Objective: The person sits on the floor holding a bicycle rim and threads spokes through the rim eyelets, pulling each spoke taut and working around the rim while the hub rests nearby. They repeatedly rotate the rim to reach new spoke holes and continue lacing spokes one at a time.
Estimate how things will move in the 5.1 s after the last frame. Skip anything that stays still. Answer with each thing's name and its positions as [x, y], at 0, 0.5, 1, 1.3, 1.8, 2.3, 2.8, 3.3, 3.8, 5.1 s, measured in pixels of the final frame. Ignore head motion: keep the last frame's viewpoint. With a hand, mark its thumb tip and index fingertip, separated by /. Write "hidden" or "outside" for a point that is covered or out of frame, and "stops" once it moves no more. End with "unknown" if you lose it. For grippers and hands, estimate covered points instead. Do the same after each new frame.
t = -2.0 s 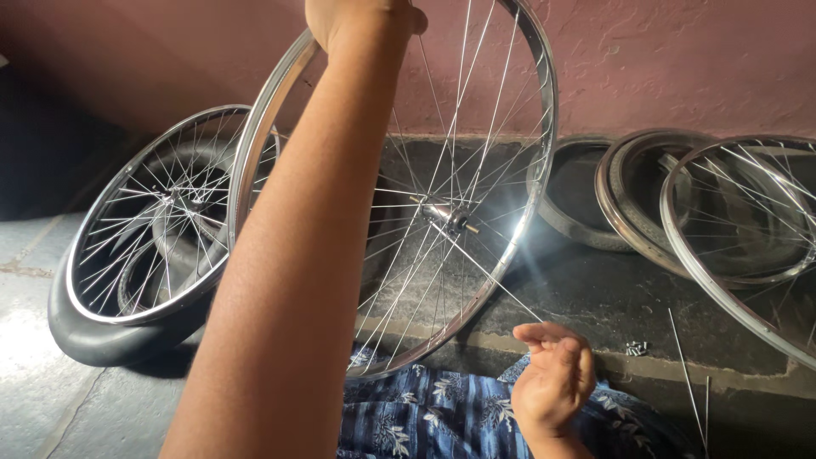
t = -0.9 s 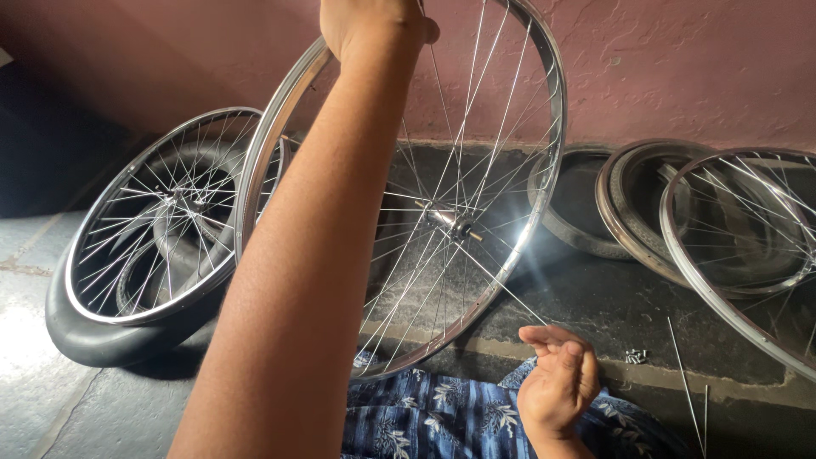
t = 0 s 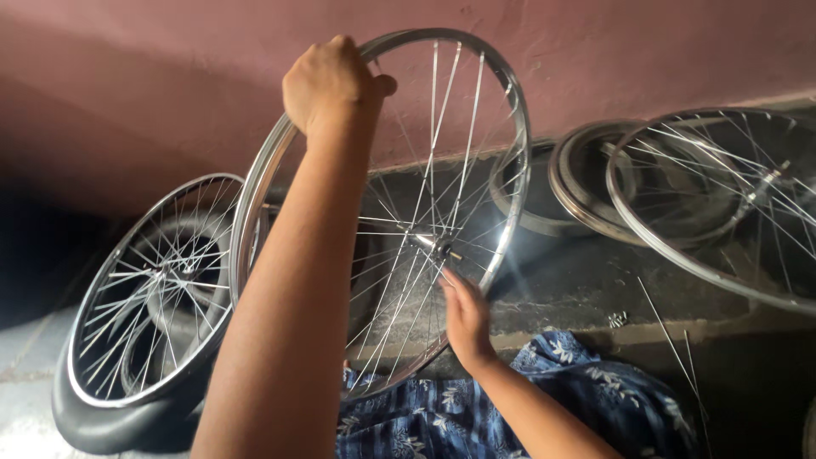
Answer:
partly laced silver bicycle wheel: [395, 219] [363, 230] [358, 220] [361, 219] [354, 212] [351, 209] [354, 207] [357, 209] [357, 211] [459, 202]
thin steel spoke: [668, 338] [668, 338] [668, 338] [668, 338] [634, 324] [416, 324] [438, 304] [442, 284] [431, 278] hidden
left hand: [392, 86]/[353, 75] [353, 110]/[300, 97] [342, 102]/[286, 100] [337, 98]/[285, 86] [320, 97]/[268, 86] [314, 96]/[263, 88] [316, 96]/[265, 90] [317, 94]/[265, 92] [322, 95]/[265, 91] [526, 95]/[487, 53]
right hand: [449, 287]/[449, 266] [636, 326]/[643, 317] [658, 393]/[667, 397] [664, 381]/[684, 385] [690, 356]/[692, 359] [539, 390]/[540, 386] [534, 375]/[535, 371] [507, 341]/[508, 335] [475, 316]/[477, 311] [512, 275]/[521, 240]

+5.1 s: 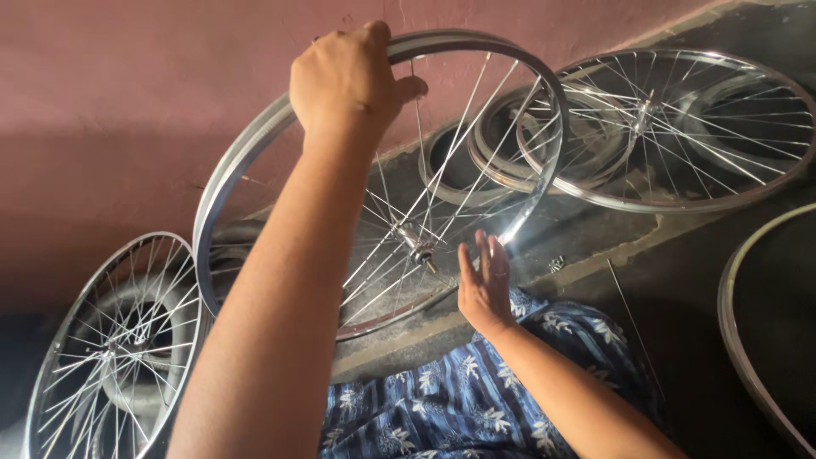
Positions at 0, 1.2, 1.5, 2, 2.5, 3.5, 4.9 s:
partly laced silver bicycle wheel: [389, 204] [384, 183] [402, 164] [373, 218] [329, 212] [336, 218] [287, 256]
left hand: [424, 92]/[378, 59] [405, 57]/[364, 34] [426, 17]/[383, 35] [305, 62]/[282, 45] [259, 121]/[264, 93] [262, 171]/[216, 97] [207, 95]/[191, 94]
right hand: [459, 263]/[456, 228] [456, 209]/[449, 186] [600, 160]/[626, 149] [492, 283]/[479, 280] [419, 254]/[413, 216] [388, 287]/[368, 274] [415, 284]/[404, 281]

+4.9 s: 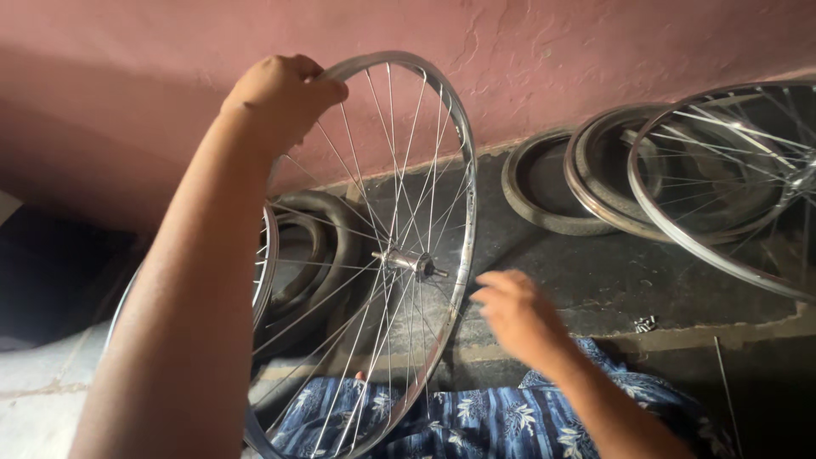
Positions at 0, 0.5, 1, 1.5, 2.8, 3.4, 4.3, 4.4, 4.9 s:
partly laced silver bicycle wheel: [376, 255] [360, 263] [345, 265] [337, 268] [346, 269] [358, 261] [334, 272] [331, 269] [323, 236]
left hand: [342, 92]/[325, 86] [317, 107]/[305, 102] [303, 106]/[297, 99] [278, 143]/[277, 125] [272, 234]/[255, 195] [282, 296]/[251, 255] [271, 389]/[280, 324] [256, 417]/[267, 343] [216, 340]/[230, 267]
right hand: [486, 306]/[476, 299] [391, 382]/[375, 363] [442, 241]/[457, 207] [424, 233]/[438, 228] [385, 259]/[347, 219] [388, 237]/[381, 227] [364, 307]/[352, 292] [416, 298]/[407, 282] [637, 314]/[631, 302]

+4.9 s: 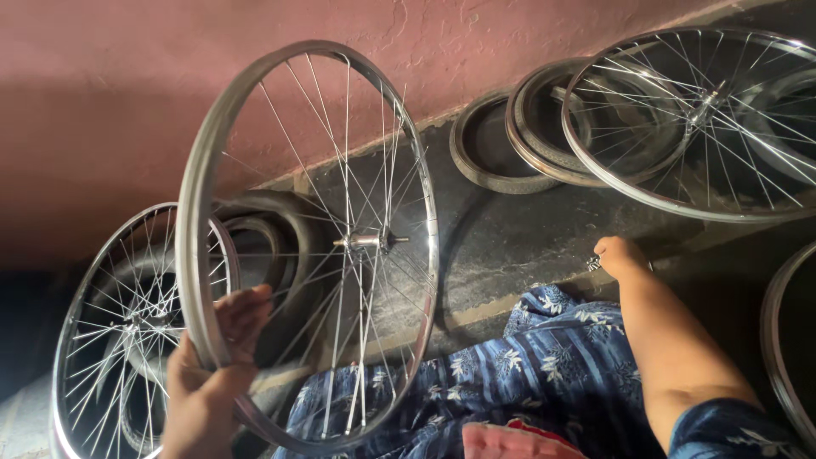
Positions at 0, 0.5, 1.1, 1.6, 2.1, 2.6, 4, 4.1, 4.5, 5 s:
partly laced silver bicycle wheel: [325, 245] [339, 217] [345, 228] [398, 239] [404, 256] [419, 251] [422, 265] [421, 264] [425, 264] [424, 256]
small metal spoke nipple: hidden hidden [574, 224] [544, 294] [493, 413] [522, 411] [471, 285] [468, 289] [476, 282] [475, 282]
left hand: [248, 369]/[239, 295] [257, 320]/[260, 244] [268, 341]/[276, 266] [466, 290]/[436, 257] [456, 294]/[463, 284] [465, 279]/[476, 287] [469, 269]/[477, 263] [469, 269]/[478, 263] [465, 271]/[474, 262] [471, 271]/[481, 263]
right hand: [590, 251]/[584, 243] [584, 260]/[590, 251] [568, 217]/[574, 215] [473, 426]/[473, 414] [495, 416]/[498, 409] [531, 423]/[531, 414] [481, 298]/[475, 289] [484, 303]/[475, 294] [489, 301]/[478, 282] [503, 280]/[500, 270]

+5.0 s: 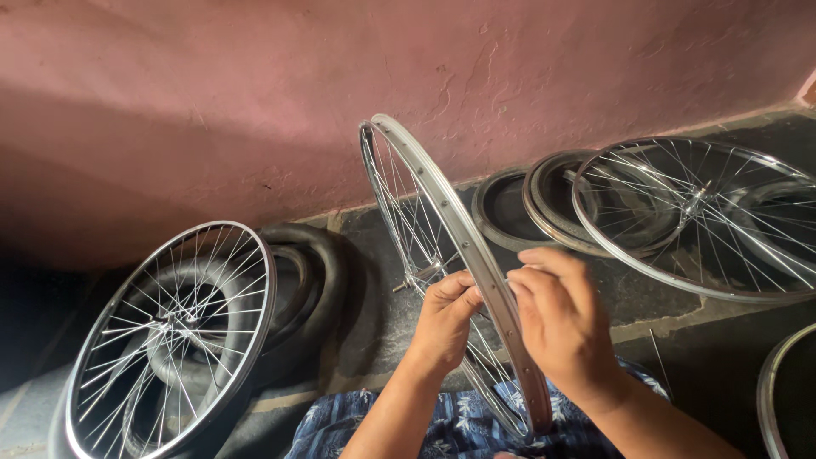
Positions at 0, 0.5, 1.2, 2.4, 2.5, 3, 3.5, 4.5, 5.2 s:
partly laced silver bicycle wheel: [446, 272] [447, 272] [447, 273] [442, 275] [441, 275] [438, 275] [439, 275] [376, 265] [376, 270]
left hand: [485, 288]/[494, 284] [484, 291]/[495, 282] [483, 287]/[492, 284] [473, 302]/[479, 282] [471, 291]/[480, 284] [471, 295]/[486, 298] [471, 296]/[480, 292] [287, 354]/[289, 288] [298, 374]/[298, 316]
right hand: [514, 282]/[512, 270] [500, 295]/[494, 279] [496, 297]/[491, 278] [500, 326]/[485, 295] [501, 327]/[486, 295] [502, 427]/[525, 370] [502, 421]/[528, 376] [449, 345]/[437, 340] [433, 248]/[446, 226]

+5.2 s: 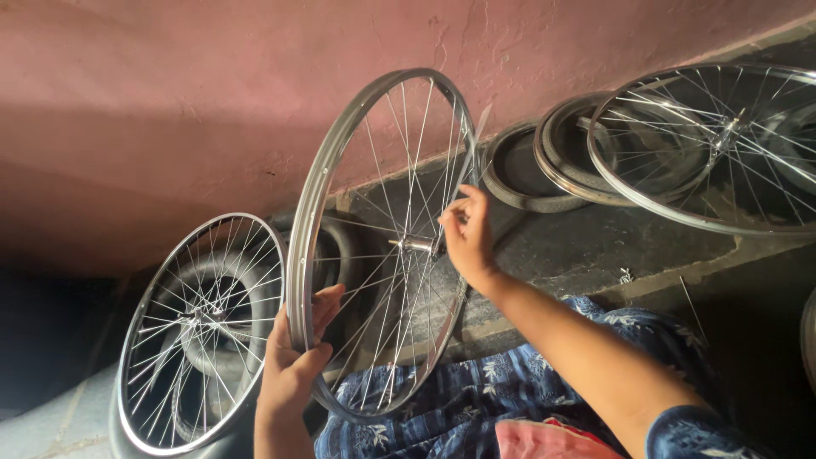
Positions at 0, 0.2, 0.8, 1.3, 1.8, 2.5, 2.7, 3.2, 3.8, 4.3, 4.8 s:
partly laced silver bicycle wheel: [389, 244] [384, 248] [389, 251] [398, 254] [405, 253] [398, 256] [398, 264] [367, 274] [378, 239] [381, 227] [391, 240]
small metal spoke nipple: hidden hidden hidden hidden hidden hidden hidden hidden hidden [633, 276] [617, 270]
left hand: [325, 351]/[318, 297] [327, 357]/[319, 302] [336, 350]/[325, 300] [347, 373]/[340, 320] [359, 390]/[353, 340] [400, 398]/[351, 359] [376, 340]/[339, 285] [341, 420]/[309, 353] [330, 346]/[313, 285] [316, 311]/[308, 257] [353, 334]/[341, 290]
right hand: [445, 214]/[456, 190] [408, 243]/[390, 220] [405, 271]/[373, 252] [407, 248]/[411, 243] [350, 260]/[351, 254] [384, 272]/[375, 272] [378, 289]/[368, 291] [460, 299]/[451, 282] [624, 270]/[626, 261] [623, 279]/[628, 274] [620, 266]/[615, 257]

